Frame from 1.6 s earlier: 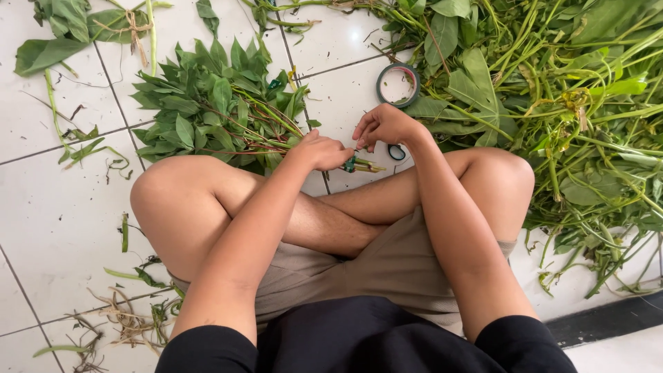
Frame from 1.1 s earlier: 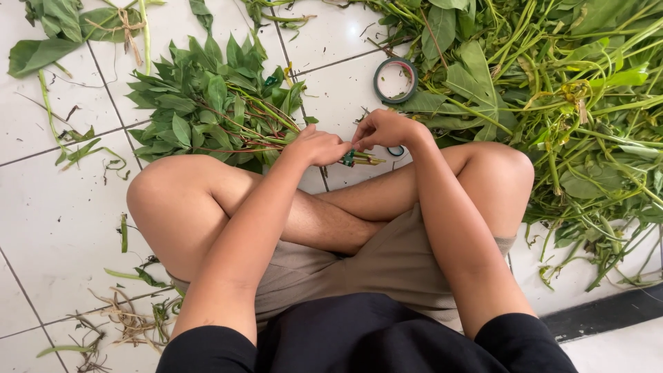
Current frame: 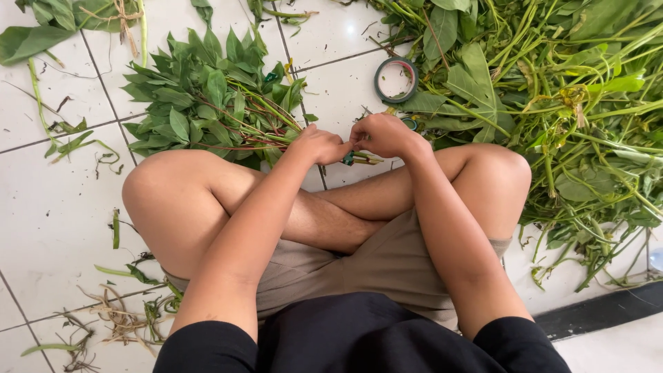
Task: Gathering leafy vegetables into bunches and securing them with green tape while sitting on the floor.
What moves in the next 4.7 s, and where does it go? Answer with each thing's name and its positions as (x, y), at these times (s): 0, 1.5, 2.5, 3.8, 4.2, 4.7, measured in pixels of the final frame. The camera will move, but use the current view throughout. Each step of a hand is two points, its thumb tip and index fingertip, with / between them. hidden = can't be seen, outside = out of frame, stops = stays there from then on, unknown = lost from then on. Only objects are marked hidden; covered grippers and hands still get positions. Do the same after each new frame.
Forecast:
red-stemmed leafy bunch with green tape: (238, 111) (238, 118) (294, 41) (352, 22) outside outside
left hand: (355, 143)/(337, 151) (350, 121)/(344, 133) (334, 85)/(333, 85) (373, 115)/(369, 108) (367, 78)/(349, 18) (350, 43)/outside
right hand: (358, 147)/(360, 149) (343, 149)/(355, 136) (344, 125)/(332, 137) (362, 92)/(358, 95) (362, 15)/(361, 7) outside

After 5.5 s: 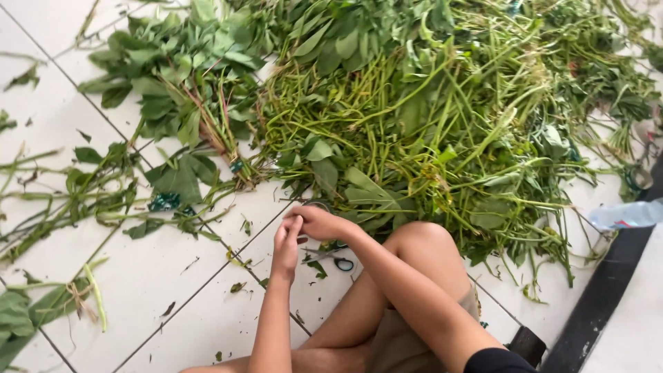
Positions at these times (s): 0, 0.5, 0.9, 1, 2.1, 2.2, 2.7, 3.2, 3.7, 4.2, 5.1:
loose bunch of green-stemmed vegetables: (440, 88) (440, 88) (440, 88) (440, 88) (420, 66) (438, 62) (462, 89) (383, 145) (261, 230) (214, 237) (174, 244)
single thin green stem: hidden hidden hidden hidden hidden hidden hidden hidden hidden (261, 276) (275, 262)
left hand: (299, 217)/(304, 218) (327, 228)/(332, 225) (349, 221)/(357, 215) (349, 219)/(357, 212) (351, 217)/(361, 210) (349, 219)/(359, 213) (344, 228)/(353, 221) (247, 233)/(257, 225) (185, 291)/(199, 275) (120, 320)/(134, 304) (278, 274)/(265, 275)
right hand: (288, 226)/(284, 221) (330, 202)/(324, 192) (365, 125)/(362, 118) (378, 103)/(374, 95) (436, 31)/(448, 30) (452, 22)/(462, 22) (466, 25)/(472, 21) (389, 68)/(392, 66) (270, 159)/(275, 157) unknown

